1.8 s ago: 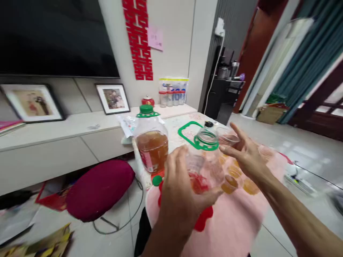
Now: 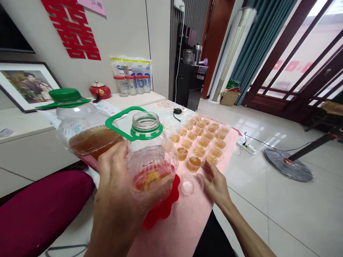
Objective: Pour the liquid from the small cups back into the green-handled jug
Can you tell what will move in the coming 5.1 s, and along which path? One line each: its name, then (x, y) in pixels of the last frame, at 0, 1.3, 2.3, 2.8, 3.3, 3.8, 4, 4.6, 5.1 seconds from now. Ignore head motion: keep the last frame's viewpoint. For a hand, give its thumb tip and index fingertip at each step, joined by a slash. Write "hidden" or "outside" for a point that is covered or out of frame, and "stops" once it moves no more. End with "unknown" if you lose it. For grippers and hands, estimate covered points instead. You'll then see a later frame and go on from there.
small clear plastic cup: (195, 163) (206, 154) (169, 99) (166, 97) (163, 97) (160, 96) (159, 95) (155, 94) (153, 96)
left hand: (168, 172)/(128, 141) (165, 171)/(130, 140) (161, 172)/(130, 142) stops
right hand: (198, 173)/(203, 158) (199, 159)/(204, 142) (165, 118)/(165, 92) (165, 114)/(162, 84) (166, 111)/(159, 81) (164, 110)/(157, 81) (162, 108)/(153, 81) (163, 106)/(149, 79) (166, 102)/(147, 77)

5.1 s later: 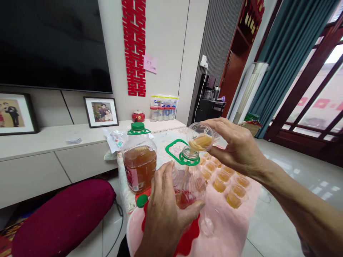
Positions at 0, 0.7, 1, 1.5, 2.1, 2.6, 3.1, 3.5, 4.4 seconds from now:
small clear plastic cup: (208, 223) (208, 223) (208, 223) (208, 223) (208, 223) (208, 223) (208, 223) (213, 219) (211, 244)
small clear plastic cup: (200, 138) (197, 137) (196, 138) (194, 138) (225, 187) (219, 212) (219, 210) (218, 208) (214, 242)
left hand: (191, 194)/(171, 163) (190, 196)/(171, 163) (190, 195)/(172, 163) (191, 194)/(172, 162) (197, 196)/(172, 163) (196, 197)/(171, 163) (197, 198)/(172, 163) (199, 198)/(171, 163) (196, 196)/(170, 164)
right hand: (206, 142)/(198, 128) (211, 139)/(194, 127) (213, 135)/(193, 127) (210, 134)/(191, 129) (223, 191)/(222, 162) (212, 233)/(211, 202) (221, 243)/(223, 191) (214, 228)/(211, 199) unknown

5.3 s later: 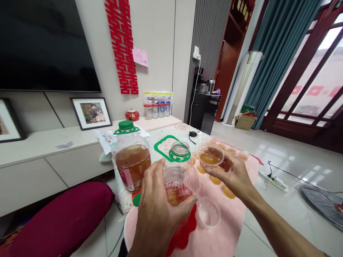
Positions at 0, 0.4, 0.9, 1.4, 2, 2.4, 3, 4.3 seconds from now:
small clear plastic cup: (211, 156) (200, 135) (196, 133) (192, 132) (190, 131) (189, 132) (184, 132) (220, 217)
right hand: (205, 167)/(207, 150) (197, 149)/(198, 129) (194, 145)/(194, 125) (196, 142)/(191, 123) (197, 138)/(189, 122) (197, 137)/(188, 121) (205, 131)/(183, 121) (225, 232)/(218, 190)

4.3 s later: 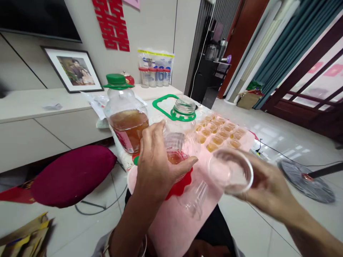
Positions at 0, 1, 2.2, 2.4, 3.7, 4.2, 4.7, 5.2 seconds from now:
small clear plastic cup: (191, 199) (209, 173) (197, 145) (197, 144) (196, 147) (196, 147) hidden hidden
small clear plastic cup: (196, 201) (212, 170) (199, 142) (199, 141) (197, 143) (197, 143) hidden hidden
small clear plastic cup: (230, 171) (218, 166) (201, 139) (201, 138) (198, 140) (198, 140) hidden hidden
small clear plastic cup: hidden hidden (189, 135) (189, 135) (182, 128) (190, 116) (199, 99) (203, 86)
left hand: (191, 156)/(164, 123) (191, 156)/(162, 122) (192, 153)/(163, 127) (190, 154)/(163, 128) (188, 153)/(157, 130) (187, 151)/(159, 126) (181, 155)/(161, 126) (183, 154)/(160, 126)
right hand: (221, 187)/(221, 153) (213, 175)/(215, 158) (193, 146)/(198, 129) (194, 144)/(198, 129) (185, 136)/(176, 123) (192, 116)/(191, 97) (198, 106)/(199, 69) (199, 101)/(197, 41)

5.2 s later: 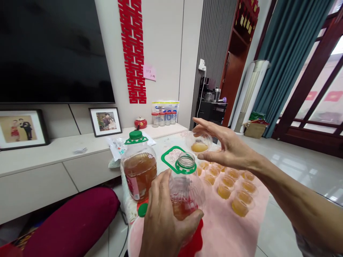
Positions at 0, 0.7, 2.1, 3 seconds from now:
small clear plastic cup: (199, 143) (196, 142) (192, 147) (213, 154)
right hand: (197, 155)/(191, 118) (197, 153)/(180, 119) (199, 143)/(167, 136) (210, 164)/(209, 132)

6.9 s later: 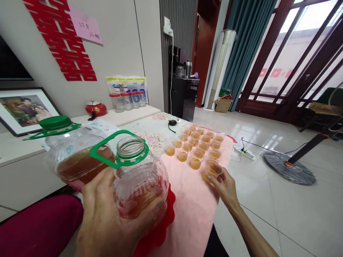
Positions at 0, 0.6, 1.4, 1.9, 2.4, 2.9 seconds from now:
small clear plastic cup: (212, 171) (183, 151) (118, 119) (109, 119) (101, 121) (68, 126)
right hand: (207, 173)/(212, 165) (184, 159)/(186, 141) (161, 128)/(141, 110) (161, 124)/(135, 108) (159, 119)/(127, 102) (150, 114)/(107, 101)

